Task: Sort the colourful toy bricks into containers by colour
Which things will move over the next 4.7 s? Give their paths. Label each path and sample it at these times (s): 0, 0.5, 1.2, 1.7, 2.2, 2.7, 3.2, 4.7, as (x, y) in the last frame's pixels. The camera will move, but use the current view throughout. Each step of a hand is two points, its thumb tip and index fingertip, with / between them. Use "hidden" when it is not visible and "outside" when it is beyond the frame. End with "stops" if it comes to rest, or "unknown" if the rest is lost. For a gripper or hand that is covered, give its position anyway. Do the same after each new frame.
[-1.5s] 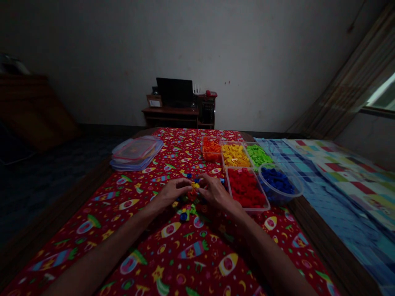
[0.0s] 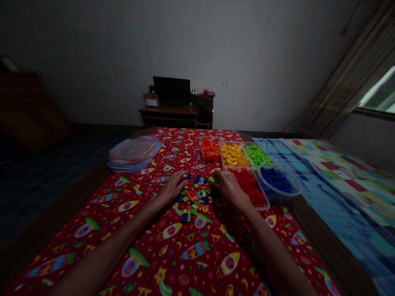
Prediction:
small blue brick: (189, 177) (195, 177) (205, 179) (249, 155) hidden hidden hidden hidden
small blue brick: hidden hidden hidden (203, 177) (203, 177) (209, 177) (212, 173) hidden
left hand: (186, 181)/(188, 173) (196, 179)/(198, 177) (204, 178)/(204, 168) (198, 173)/(201, 172) (203, 180)/(206, 175) (205, 181)/(207, 179) (210, 179)/(212, 179) (212, 182)/(215, 179)
right hand: (220, 183)/(215, 180) (215, 184)/(213, 180) (208, 184)/(201, 176) (249, 158)/(247, 157) (291, 152)/(287, 155) (268, 151)/(264, 153) (213, 179)/(207, 177) (284, 161)/(280, 162)

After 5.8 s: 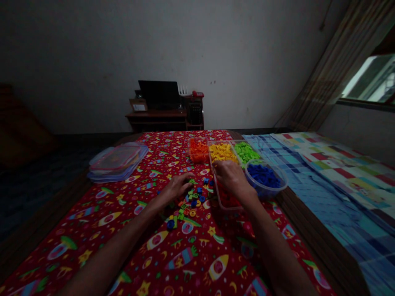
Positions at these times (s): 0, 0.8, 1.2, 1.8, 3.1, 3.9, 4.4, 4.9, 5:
round blue brick: (170, 225) (170, 225) (170, 225) (170, 225) (171, 226) (183, 207) stops
left hand: (192, 184)/(195, 178) (188, 181)/(190, 173) (188, 180)/(191, 174) (191, 179)/(192, 172) (172, 233)/(173, 193) (186, 186)/(188, 175) (187, 187)/(191, 184) (190, 181)/(189, 180) (189, 178)/(189, 175)
right hand: (218, 171)/(214, 173) (227, 158)/(227, 155) (238, 146)/(238, 146) unknown

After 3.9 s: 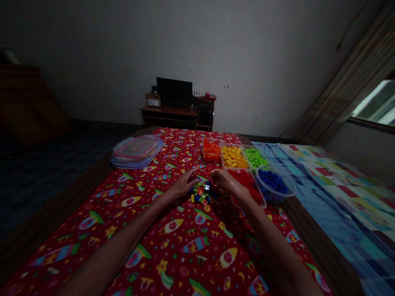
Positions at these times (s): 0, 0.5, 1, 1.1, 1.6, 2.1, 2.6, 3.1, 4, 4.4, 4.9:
small blue brick: hidden hidden hidden hidden hidden hidden hidden hidden (201, 179) (210, 176) (275, 164)
left hand: (200, 181)/(201, 171) (198, 182)/(202, 180) (203, 177)/(202, 177) (203, 174)/(202, 172) (206, 170)/(207, 171) (200, 175)/(201, 176) (195, 187)/(195, 183) (200, 176)/(196, 176) (203, 174)/(198, 173) (209, 177)/(205, 176) (203, 180)/(203, 179)
right hand: (218, 182)/(213, 185) (212, 190)/(207, 188) (217, 185)/(210, 181) (215, 182)/(207, 175) (221, 173)/(216, 166) (273, 170)/(274, 167) (223, 180)/(218, 180) (209, 188)/(205, 180) (213, 186)/(213, 186) (208, 181)/(205, 176) (272, 167)/(270, 162)

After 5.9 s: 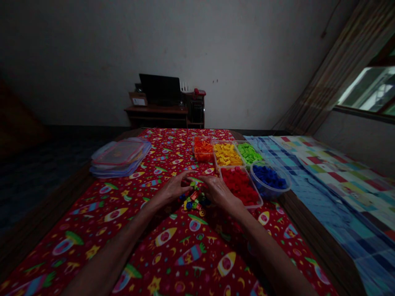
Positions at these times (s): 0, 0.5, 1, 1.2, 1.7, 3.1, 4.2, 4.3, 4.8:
left hand: (192, 188)/(195, 173) (195, 180)/(197, 177) (188, 186)/(191, 184) (186, 191)/(190, 187) (186, 191)/(188, 191) (192, 184)/(190, 181) (180, 198)/(185, 192) (179, 202)/(186, 194) (187, 199)/(190, 198)
right hand: (203, 190)/(197, 181) (213, 177)/(210, 178) (253, 146)/(254, 145) (241, 147)/(239, 145) (195, 191)/(194, 190) (195, 189)/(190, 185) (216, 181)/(213, 183) (211, 192)/(205, 191) (213, 202)/(208, 203)

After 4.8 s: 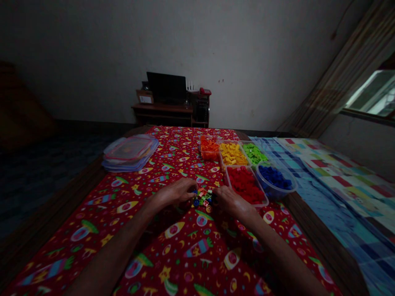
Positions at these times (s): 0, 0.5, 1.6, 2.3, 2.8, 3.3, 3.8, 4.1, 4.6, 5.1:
round blue brick: hidden hidden hidden hidden hidden hidden (198, 201) (188, 236) stops
left hand: (194, 196)/(197, 195) (199, 199)/(202, 195) (210, 183)/(208, 183) (206, 186)/(204, 186) (204, 186)/(205, 189) (205, 195)/(207, 193) (198, 195)/(200, 196) (197, 203)/(200, 202) (207, 201)/(209, 201) (191, 222)/(198, 220)
right hand: (219, 199)/(214, 200) (220, 199)/(212, 195) (211, 191)/(206, 187) (277, 167)/(276, 165) (277, 174)/(271, 171) (273, 168)/(268, 169) (217, 202)/(210, 199) (217, 204)/(209, 199) (213, 202)/(208, 200) (216, 203)/(210, 202)

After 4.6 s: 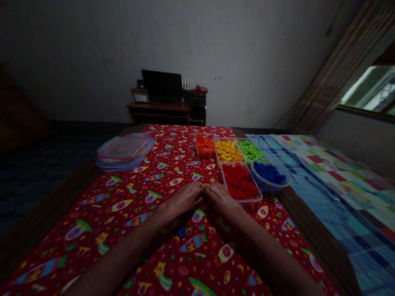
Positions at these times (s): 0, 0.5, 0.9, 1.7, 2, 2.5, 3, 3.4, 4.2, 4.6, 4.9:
round blue brick: (183, 233) (183, 233) (189, 220) (202, 195) (206, 188) (265, 158) hidden hidden hidden hidden hidden
left hand: (202, 198)/(205, 198) (185, 219)/(193, 217) (187, 235)/(193, 234) (207, 186)/(207, 171) (210, 183)/(208, 171) (200, 173)/(200, 165) (188, 188)/(193, 178) (187, 205)/(195, 182) (204, 203)/(208, 183) (202, 201)/(205, 181) (198, 197)/(200, 177)
right hand: (208, 199)/(203, 197) (211, 200)/(205, 199) (213, 197)/(205, 193) (206, 195)/(200, 183) (209, 192)/(203, 182) (261, 161)/(258, 157) (246, 167)/(240, 168) (200, 217)/(199, 196) (204, 203)/(202, 186) (201, 193)/(200, 182) (199, 191)/(192, 179)

